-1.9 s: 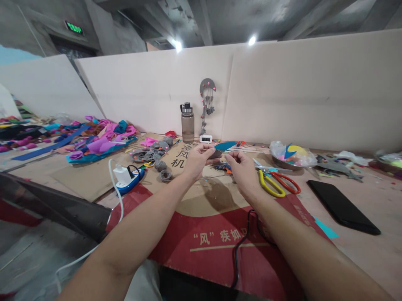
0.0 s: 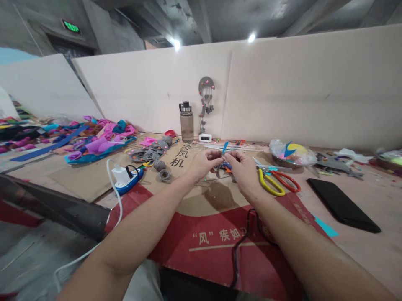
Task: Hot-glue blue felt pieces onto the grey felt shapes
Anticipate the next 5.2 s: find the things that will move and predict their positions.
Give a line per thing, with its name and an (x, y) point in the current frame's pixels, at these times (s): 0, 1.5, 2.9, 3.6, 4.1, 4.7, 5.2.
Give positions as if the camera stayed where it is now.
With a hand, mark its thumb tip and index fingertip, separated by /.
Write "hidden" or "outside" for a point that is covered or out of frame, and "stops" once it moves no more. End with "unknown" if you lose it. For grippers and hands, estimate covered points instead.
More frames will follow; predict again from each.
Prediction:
blue felt crescent wrapped in grey yarn: (224, 151) (220, 154) (219, 154) (214, 149) (219, 154) (217, 153) (220, 155)
left hand: (227, 159)/(225, 156) (220, 156)/(216, 153) (219, 157)/(216, 156) (215, 151)/(210, 150) (219, 155)/(214, 154) stops
right hand: (225, 154)/(224, 156) (228, 157)/(233, 150) (233, 153)/(233, 158) (232, 156)/(233, 149) (227, 154)/(230, 158) (229, 152)/(233, 150) (228, 152)/(234, 150)

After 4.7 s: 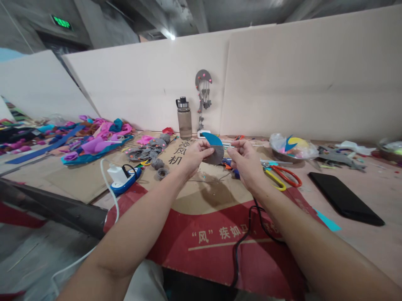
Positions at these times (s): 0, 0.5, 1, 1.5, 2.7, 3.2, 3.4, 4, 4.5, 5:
blue felt crescent wrapped in grey yarn: (215, 149) (218, 151) (219, 151) (226, 149) (224, 148) (225, 149) (225, 149) (225, 149) (224, 150) (227, 149)
left hand: (217, 150)/(211, 148) (219, 152)/(214, 149) (223, 153)/(220, 151) (228, 152)/(227, 152) (220, 147)/(218, 149) (221, 148)/(219, 150) (221, 148)/(219, 150) (221, 149)/(219, 147) (220, 149)/(214, 148) (227, 159)/(228, 152)
right hand: (228, 148)/(232, 146) (227, 148)/(233, 145) (218, 153)/(228, 144) (225, 149)/(236, 141) (229, 148)/(241, 140) (232, 147)/(242, 141) (231, 147)/(241, 141) (230, 146)/(241, 140) (229, 148)/(241, 142) (227, 150)/(240, 145)

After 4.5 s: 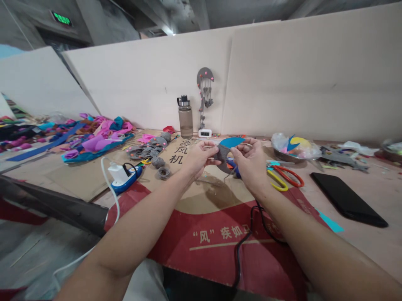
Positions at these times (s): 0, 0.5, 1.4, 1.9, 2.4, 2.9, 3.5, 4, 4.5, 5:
blue felt crescent wrapped in grey yarn: (226, 150) (229, 149) (222, 151) (224, 150) (215, 145) (186, 130) (174, 124) (205, 134) (218, 144) (223, 147)
left hand: (222, 148)/(216, 147) (229, 159)/(230, 151) (226, 152)/(227, 153) (224, 151)/(224, 153) (216, 145)/(214, 147) (186, 129)/(184, 132) (171, 125)/(171, 126) (202, 133)/(201, 135) (220, 143)/(216, 147) (225, 148)/(222, 151)
right hand: (231, 147)/(243, 141) (229, 150)/(242, 144) (229, 151)/(239, 143) (232, 149)/(242, 141) (218, 158)/(231, 140) (213, 172)/(213, 170) (213, 186)/(219, 187) (233, 149)/(234, 154) (235, 143)/(230, 147) (229, 147)/(231, 152)

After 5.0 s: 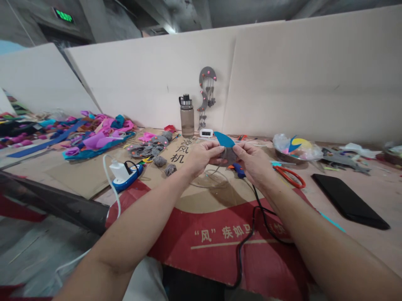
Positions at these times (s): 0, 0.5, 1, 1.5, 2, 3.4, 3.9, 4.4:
blue felt crescent wrapped in grey yarn: (226, 146) (222, 145) (221, 145) (225, 147) (218, 146) (203, 135) stops
blue hot glue gun: (237, 168) (237, 168) (237, 168) (237, 168) (237, 168) hidden (232, 138) (228, 141)
left hand: (228, 148)/(225, 150) (221, 145)/(219, 147) (220, 147)/(220, 149) (226, 149)/(225, 149) (217, 145)/(215, 148) (201, 136)/(203, 136) (204, 138)/(205, 138) (205, 139)/(207, 139)
right hand: (232, 146)/(234, 152) (236, 144)/(242, 149) (219, 156)/(229, 152) (233, 148)/(235, 153) (231, 150)/(234, 156) unknown

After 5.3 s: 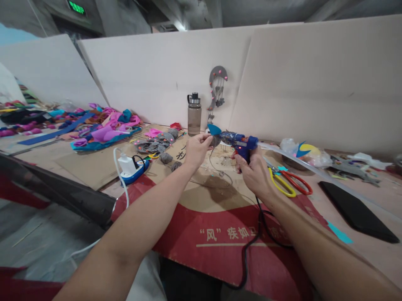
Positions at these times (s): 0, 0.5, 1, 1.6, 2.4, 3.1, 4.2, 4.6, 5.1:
blue felt crescent wrapped in grey yarn: (215, 135) (214, 134) (213, 136) (227, 143) (229, 146) (230, 147) (234, 152) stops
blue hot glue gun: (240, 141) (243, 145) (245, 148) (245, 154) (245, 165) stops
left hand: (212, 137)/(215, 137) (212, 135)/(213, 136) (210, 137)/(211, 138) (223, 146)/(226, 143) (227, 146)/(227, 148) (228, 147)/(227, 149) (232, 150)/(230, 153) stops

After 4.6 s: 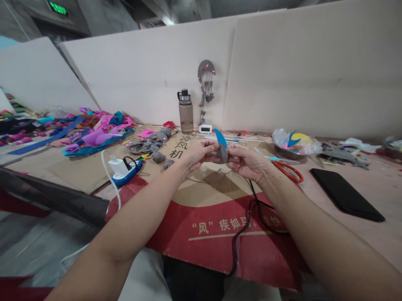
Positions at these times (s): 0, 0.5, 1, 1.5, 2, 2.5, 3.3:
right hand: (227, 151)/(233, 151) (226, 150)/(233, 151) (223, 145)/(230, 149) (224, 145)/(228, 149) (223, 145)/(228, 149) (229, 143)/(232, 146) (226, 145)/(231, 148)

